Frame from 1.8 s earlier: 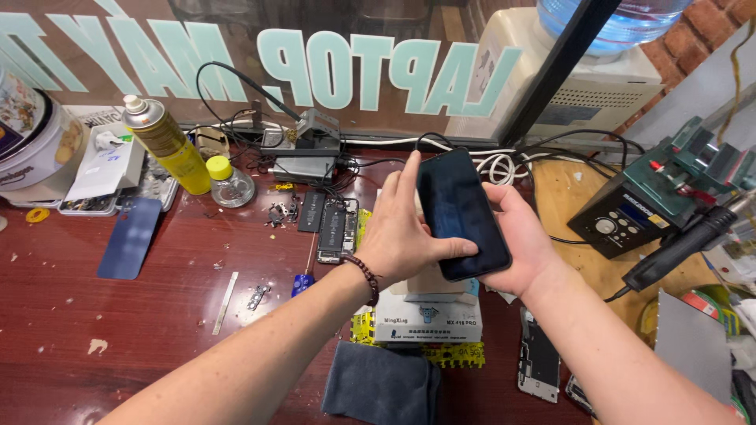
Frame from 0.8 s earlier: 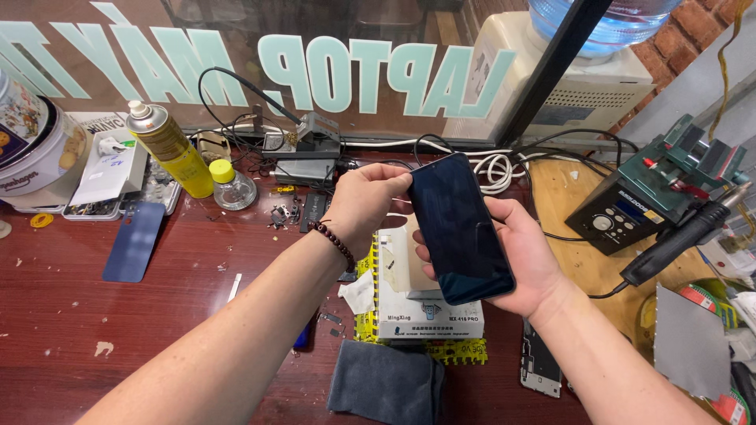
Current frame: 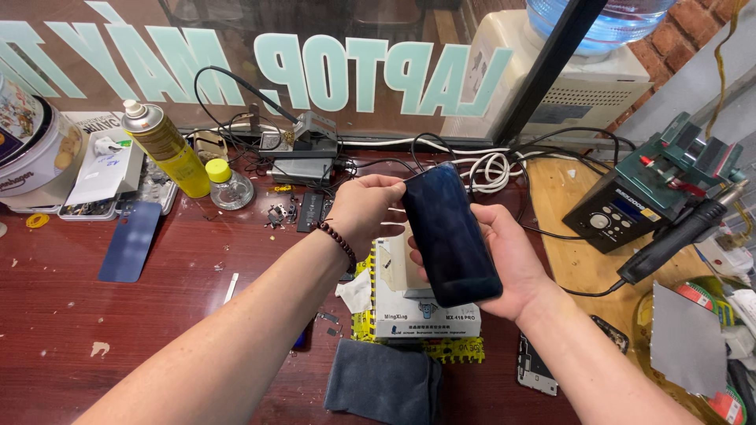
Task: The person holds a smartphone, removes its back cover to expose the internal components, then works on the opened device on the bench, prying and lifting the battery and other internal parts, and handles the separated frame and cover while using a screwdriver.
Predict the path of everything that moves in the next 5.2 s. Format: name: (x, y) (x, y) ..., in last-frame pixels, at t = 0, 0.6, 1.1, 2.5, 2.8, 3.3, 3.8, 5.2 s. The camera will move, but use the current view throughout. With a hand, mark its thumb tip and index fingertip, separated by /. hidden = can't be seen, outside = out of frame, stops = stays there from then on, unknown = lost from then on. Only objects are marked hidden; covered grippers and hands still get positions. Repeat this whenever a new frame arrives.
black smartphone: (451, 235) (447, 237) (454, 239) (519, 226) (528, 234) (519, 234) (478, 238) (449, 234)
translucent plastic sheet: (411, 260) (411, 260) (411, 260) (427, 236) (433, 155) (444, 238) (427, 258) (427, 258)
left hand: (405, 183)/(408, 188) (441, 179)/(400, 172) (446, 180)/(414, 167) (402, 257)/(386, 263) (400, 134)/(405, 134) (407, 250)/(400, 259) (423, 245)/(417, 250) (453, 195)/(423, 177)
right hand: (467, 208)/(421, 220) (456, 208)/(420, 225) (463, 207)/(426, 223) (544, 202)/(494, 207) (554, 209)/(503, 212) (545, 209)/(493, 216) (499, 209)/(448, 223) (462, 209)/(429, 222)

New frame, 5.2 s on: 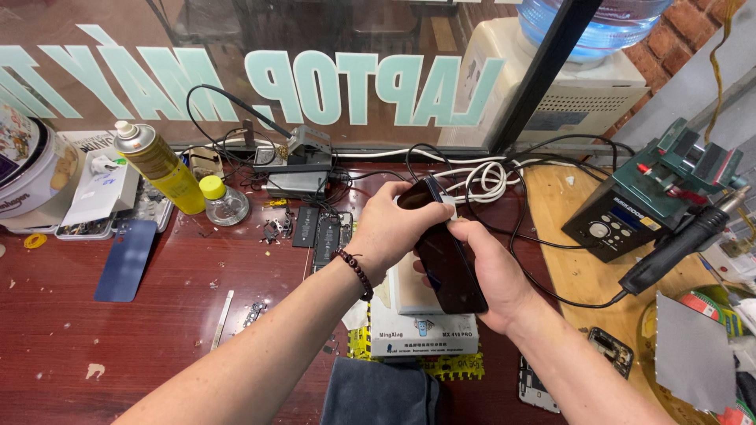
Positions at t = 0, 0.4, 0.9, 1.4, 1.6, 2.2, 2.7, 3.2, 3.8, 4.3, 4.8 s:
black smartphone: (444, 249) (444, 245) (446, 246) (458, 243) (455, 248) (462, 242) (463, 246) (469, 250) (466, 244) (449, 231) (449, 231)
left hand: (446, 209)/(418, 190) (447, 207)/(420, 190) (451, 208)/(424, 189) (450, 181)/(438, 190) (448, 190)/(429, 192) (410, 198)/(419, 195) (411, 199)/(419, 196) (419, 201)/(425, 198) (420, 195)/(427, 192) (458, 209)/(463, 208) (460, 204)/(455, 209)
right hand: (457, 223)/(424, 236) (457, 221)/(425, 229) (460, 220)/(428, 233) (473, 212)/(433, 226) (469, 218)/(427, 233) (481, 214)/(429, 228) (483, 216)/(426, 229) (494, 222)/(433, 233) (493, 219)/(433, 228) (460, 214)/(443, 215) (461, 216)/(443, 216)

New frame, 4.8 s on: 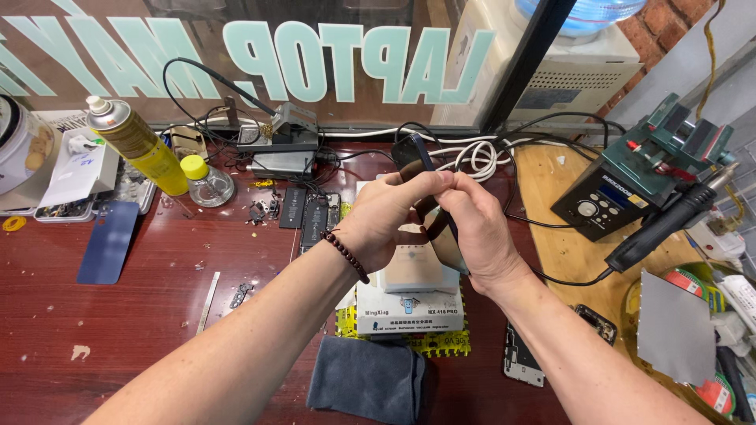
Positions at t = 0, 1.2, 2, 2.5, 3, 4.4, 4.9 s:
black smartphone: (433, 207) (418, 195) (407, 176) (400, 201) (400, 200) (433, 174) (428, 170)
left hand: (444, 178)/(440, 184) (381, 162)/(415, 181) (381, 147)/(344, 139) (405, 158)/(385, 150) (408, 156)/(384, 156) (445, 199)/(430, 135) (452, 197)/(397, 81)
right hand: (446, 191)/(429, 192) (448, 208)/(427, 196) (448, 188)/(452, 181) (437, 222)/(430, 216) (437, 220)/(432, 216) (454, 164)/(444, 156) (436, 149)/(405, 113)

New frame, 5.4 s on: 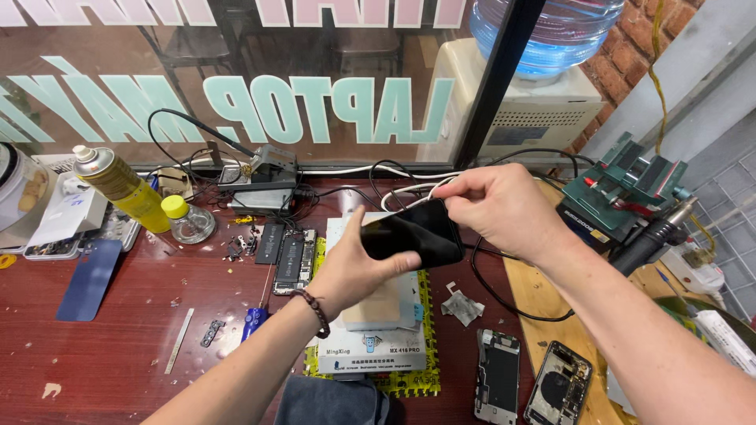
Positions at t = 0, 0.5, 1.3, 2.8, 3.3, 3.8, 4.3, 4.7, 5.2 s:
black smartphone: (412, 236) (363, 245) (374, 242) (359, 239) (356, 253) (333, 267) (353, 269) (363, 264) (375, 256)
dark phone inner frame cover: hidden hidden hidden (365, 236) (377, 234) (398, 250) (395, 259) hidden hidden
left hand: (420, 253)/(361, 202) (359, 207)/(346, 202) (366, 214)/(358, 185) (338, 213)/(371, 216) (336, 224)/(367, 226) (329, 251)/(340, 240) (336, 252)/(349, 241) (346, 240)/(359, 235) (358, 239)/(369, 234)
right hand: (447, 203)/(436, 197) (401, 268)/(394, 260) (380, 221)/(374, 208) (343, 258)/(380, 213) (370, 236)/(381, 223) (410, 243)/(390, 247) (407, 241)/(410, 229) (368, 240)/(372, 209) (367, 234)/(383, 206)

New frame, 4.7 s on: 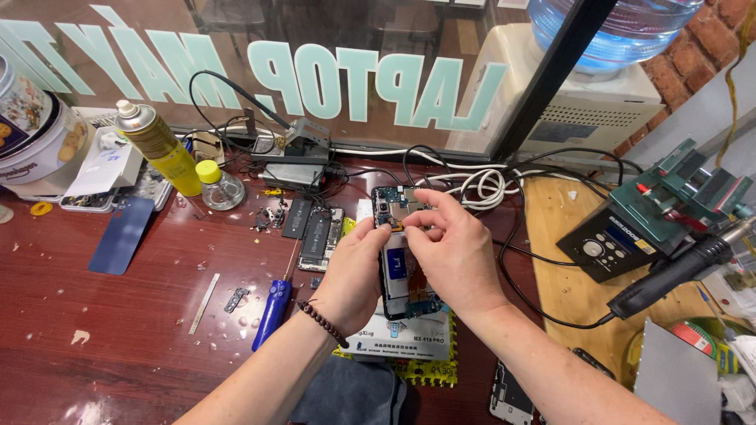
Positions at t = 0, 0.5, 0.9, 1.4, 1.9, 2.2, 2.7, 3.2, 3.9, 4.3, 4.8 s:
black smartphone: (402, 253) (415, 245) (406, 244) (416, 244) (417, 245) (414, 246) (389, 248) (373, 248) (387, 244) (384, 232) (387, 231)
dark phone inner frame cover: hidden hidden hidden hidden hidden hidden (428, 250) (428, 250) (436, 222) (394, 231) (387, 231)
left hand: (386, 226)/(400, 223) (399, 226)/(410, 222) (392, 219)/(404, 220) (406, 221)/(414, 209) (408, 222)/(418, 212) (408, 224)/(416, 217) (377, 223)/(383, 221) (360, 227)/(366, 222) (368, 217)/(379, 212) (342, 203)/(385, 208) (349, 205)/(376, 205)
right hand: (411, 229)/(417, 197) (410, 223)/(427, 194) (412, 214)/(423, 188) (420, 216)/(423, 183) (416, 218)/(422, 188) (414, 217)/(423, 189) (457, 222)/(453, 214) (442, 258)/(454, 241) (444, 224)/(445, 217) (388, 264)/(389, 244) (430, 230)/(440, 216)

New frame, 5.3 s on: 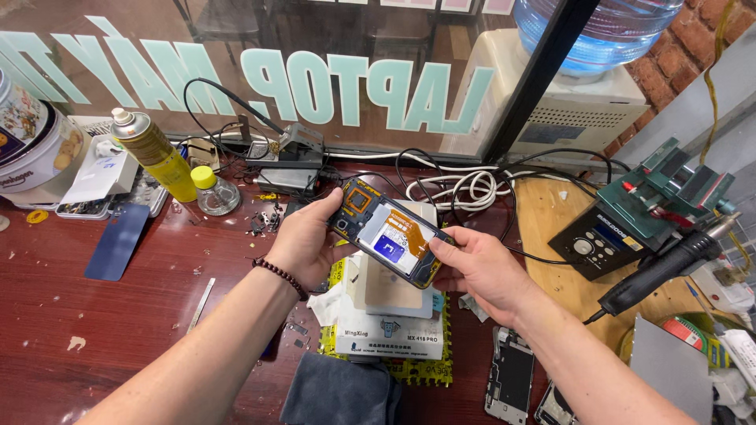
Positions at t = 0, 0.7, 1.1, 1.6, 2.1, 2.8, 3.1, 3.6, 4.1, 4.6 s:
black smartphone: (391, 234) (392, 244) (393, 245) (395, 246) (390, 263) (389, 276) (394, 271) (416, 240) stops
dark phone inner frame cover: (391, 234) (392, 244) (393, 246) (395, 246) (390, 263) (389, 276) (394, 271) (416, 240) stops
left hand: (336, 191)/(354, 199) (350, 191)/(360, 198) (350, 193)/(360, 199) (351, 194)/(357, 202) (368, 194)/(376, 212) (379, 199)/(379, 214) (381, 192)/(383, 211) (381, 216)/(401, 224) stops
right hand: (436, 240)/(425, 249) (444, 253)/(423, 269) (445, 253)/(425, 269) (449, 249)/(432, 262) (437, 255)/(423, 271) (399, 239)/(398, 254) (413, 221)/(392, 243) (442, 199)/(425, 222) (442, 199)/(428, 228) (441, 202)/(433, 231)

